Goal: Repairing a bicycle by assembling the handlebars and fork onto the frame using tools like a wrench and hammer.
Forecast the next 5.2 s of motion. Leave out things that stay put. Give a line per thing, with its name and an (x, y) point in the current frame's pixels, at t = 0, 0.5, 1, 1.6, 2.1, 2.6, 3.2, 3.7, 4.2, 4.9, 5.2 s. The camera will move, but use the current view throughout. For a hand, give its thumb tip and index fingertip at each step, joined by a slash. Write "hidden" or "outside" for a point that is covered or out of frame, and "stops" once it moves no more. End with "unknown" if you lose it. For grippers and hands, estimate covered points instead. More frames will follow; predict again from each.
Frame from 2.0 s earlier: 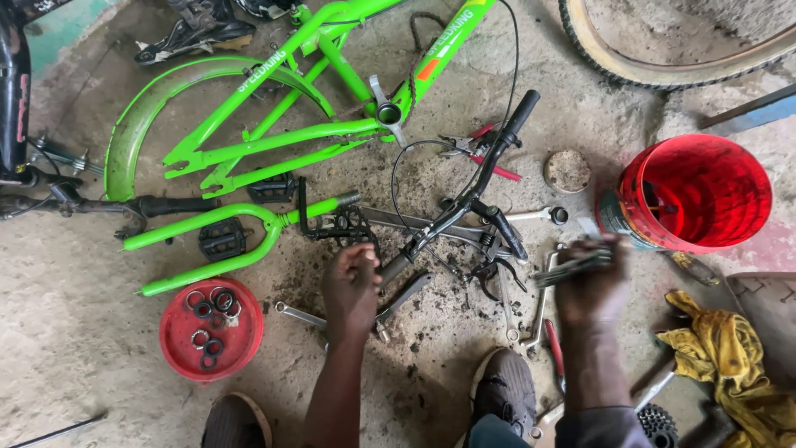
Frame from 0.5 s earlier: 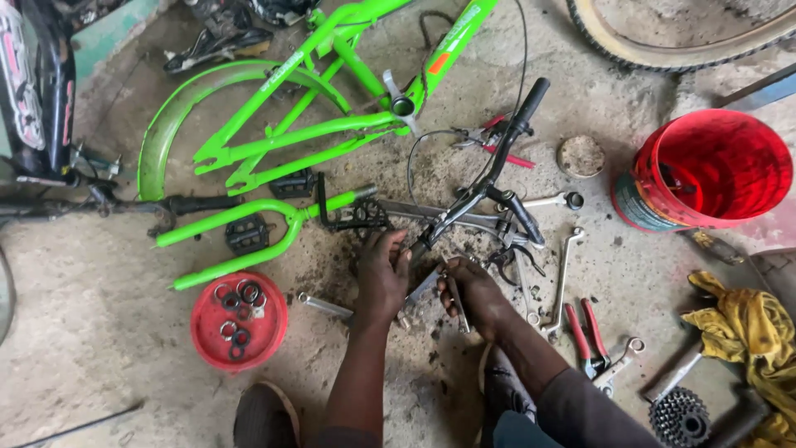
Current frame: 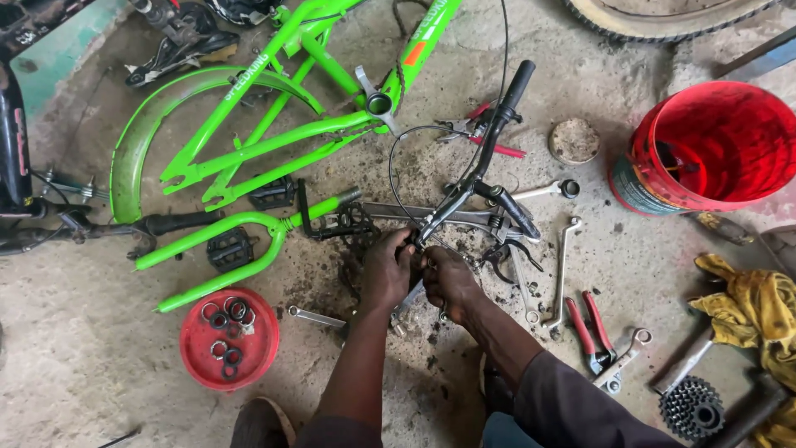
folding hex key multi-tool: (438, 289) (439, 283) (435, 255) (443, 263) (452, 282) (436, 276) (441, 278) (457, 292) (448, 267) stops
left hand: (411, 244)/(411, 226) (411, 245)/(413, 228) (405, 247)/(409, 231) (406, 248)/(412, 233) (406, 247)/(410, 233) (408, 250)/(407, 240) (405, 254)/(415, 245) stops
right hand: (426, 260)/(426, 264) (431, 255)/(429, 262) (430, 260)/(446, 247) (432, 275)/(447, 261) (440, 258)/(426, 273) (433, 275)/(452, 262) (438, 275)/(433, 281) (447, 269)/(440, 284) (440, 282)/(442, 268) (429, 289)/(446, 271) (442, 290)/(450, 276)

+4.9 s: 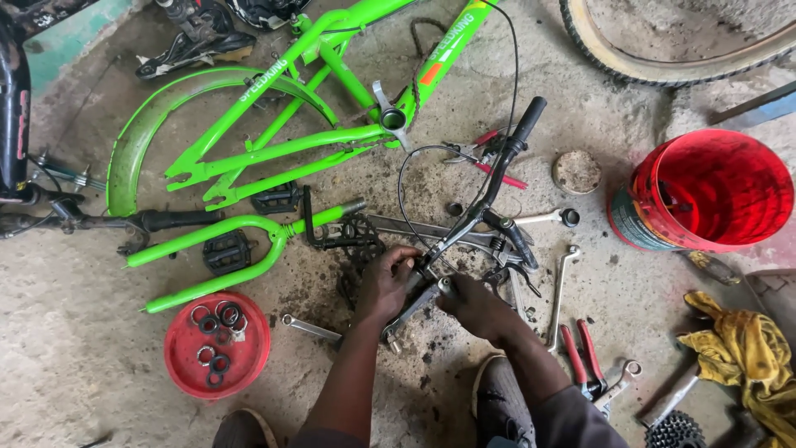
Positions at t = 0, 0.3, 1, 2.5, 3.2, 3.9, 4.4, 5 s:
folding hex key multi-tool: (446, 287) (446, 288) (447, 285) (453, 289) (459, 322) stops
left hand: (407, 264)/(421, 256) (409, 266)/(421, 256) (420, 285)/(423, 259) (425, 290)/(422, 259) (419, 281)/(419, 265) stops
right hand: (432, 305)/(448, 288) (443, 306)/(451, 293) (432, 293)/(447, 280) (439, 298)/(443, 276) (454, 288)/(440, 299) (457, 293)/(447, 298) (452, 297)/(443, 313) (463, 296)/(451, 306)

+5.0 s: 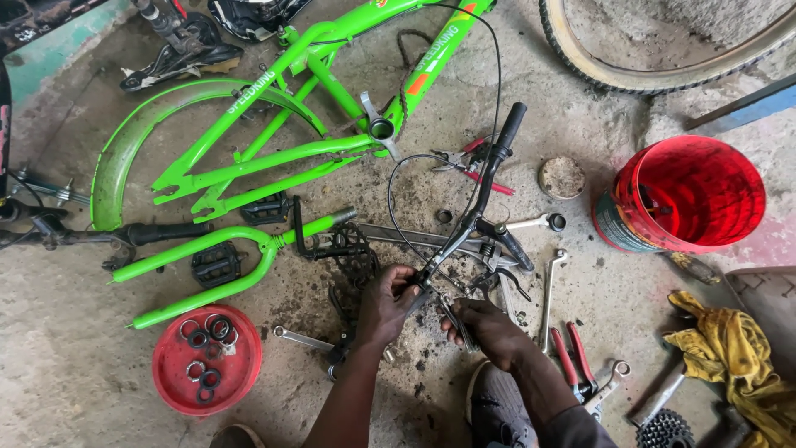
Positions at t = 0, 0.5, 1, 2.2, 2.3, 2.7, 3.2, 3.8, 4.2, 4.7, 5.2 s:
folding hex key multi-tool: (456, 325) (448, 303) (453, 305) (466, 313) (462, 308) (464, 322) (459, 315) (458, 312) (474, 318) (470, 313) (512, 298)
left hand: (415, 292)/(412, 275) (413, 288)/(408, 273) (446, 309)/(450, 316) (457, 313)/(453, 308) (451, 313)/(449, 304) (443, 297)/(456, 304) (453, 297)/(457, 301) (437, 287)/(452, 287) (467, 307)/(449, 294) (441, 303)/(453, 295) (470, 310)/(469, 299)
right hand: (456, 303)/(445, 313) (437, 315)/(450, 307) (461, 315)/(458, 303) (497, 316)/(477, 328) (482, 326)/(476, 324) (486, 318)/(469, 325) (482, 326)/(476, 327) (477, 326)/(475, 328) (477, 335)/(478, 313) (474, 328)/(478, 318) (514, 312)/(525, 313)

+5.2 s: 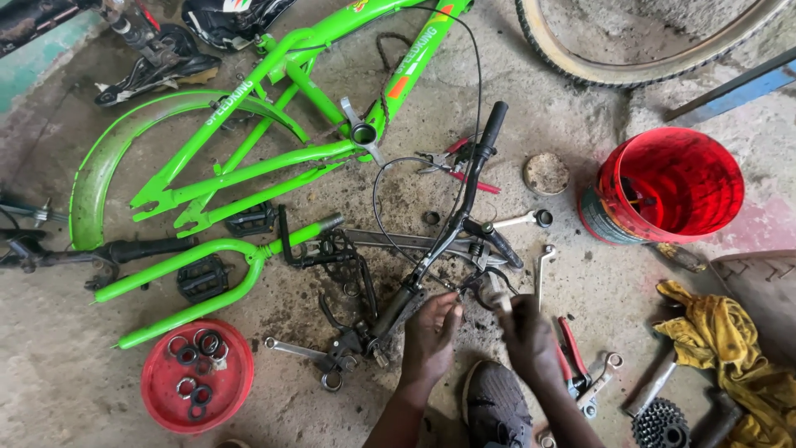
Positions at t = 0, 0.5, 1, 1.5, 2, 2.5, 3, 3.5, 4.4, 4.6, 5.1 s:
black bicycle handlebar with stem and brake levers: (456, 221) (460, 222) (456, 224) (460, 221) (465, 221) (466, 202) (371, 183) (376, 187) (346, 169) (339, 134) (318, 133)
folding hex key multi-tool: (499, 297) (520, 330) stops
left hand: (457, 312)/(456, 300) (403, 291)/(408, 276) (402, 301)/(400, 276) (411, 301)/(404, 266) (410, 297)/(413, 278) (425, 314)/(420, 295) (387, 318)/(379, 300) (372, 157)/(370, 163) (348, 117)/(349, 120) (336, 94)/(347, 96) (303, 101)/(315, 105)
right hand: (502, 311)/(513, 311) (435, 284)/(425, 299) (433, 280)/(433, 280) (434, 280)/(427, 301) (431, 288)/(439, 281) (439, 290)/(436, 299) (401, 280)/(372, 261) (393, 268)/(379, 254) (379, 255)/(341, 265) (379, 232)/(351, 233) (454, 188)/(386, 243)

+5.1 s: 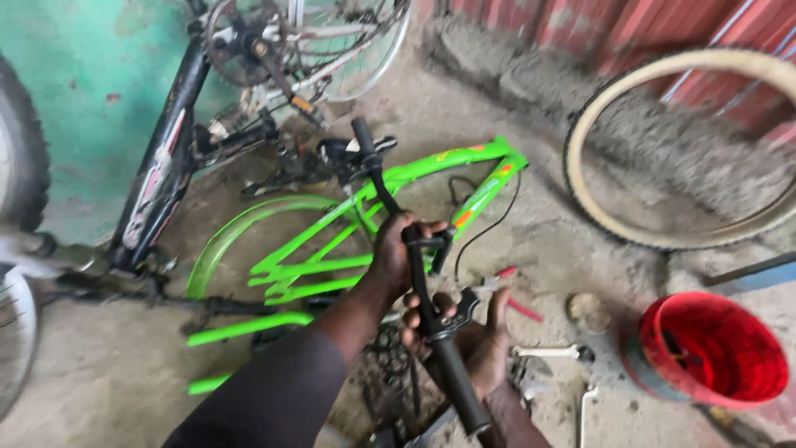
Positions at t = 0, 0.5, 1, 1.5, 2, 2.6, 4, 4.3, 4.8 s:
black bicycle handlebar with stem and brake levers: (409, 236) (410, 251) (397, 262) (402, 264) (403, 264) (405, 268) (399, 258) (401, 258) (402, 267)
left hand: (404, 215)/(411, 218) (416, 222)/(415, 230) (403, 231)/(400, 242) (412, 237)/(407, 248) (411, 234)/(404, 241) (418, 232)/(411, 239) (405, 242)/(392, 233) (410, 236)/(397, 224) (412, 249)/(391, 237)
right hand: (509, 285)/(458, 315) (470, 282)/(461, 329) (402, 298)/(409, 344) (428, 307)/(436, 342) (396, 318)/(405, 354) (406, 318)/(414, 353) (430, 340)/(424, 344) (417, 364)/(414, 367) (437, 340)/(466, 313)

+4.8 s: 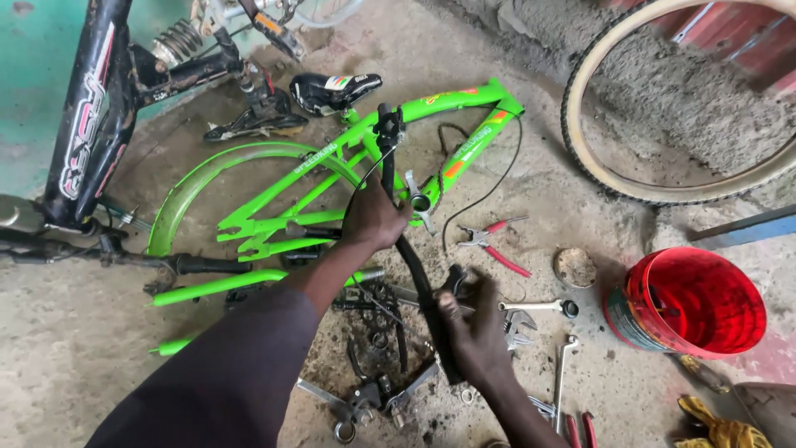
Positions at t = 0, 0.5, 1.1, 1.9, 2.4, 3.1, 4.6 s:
black bicycle handlebar with stem and brake levers: (393, 224) (390, 237) (391, 233) (407, 221) (401, 230) (403, 260) (384, 243)
left hand: (403, 204)/(380, 191) (401, 216)/(371, 201) (402, 215)/(383, 205) (409, 164)/(408, 185) (402, 187)/(413, 206) (429, 271)/(429, 245) (321, 329)/(356, 328)
right hand: (432, 304)/(461, 276) (411, 310)/(422, 283) (472, 277)/(427, 278) (422, 291)/(384, 290) (403, 309)/(388, 291) (405, 315)/(395, 311) (419, 346)/(408, 351)

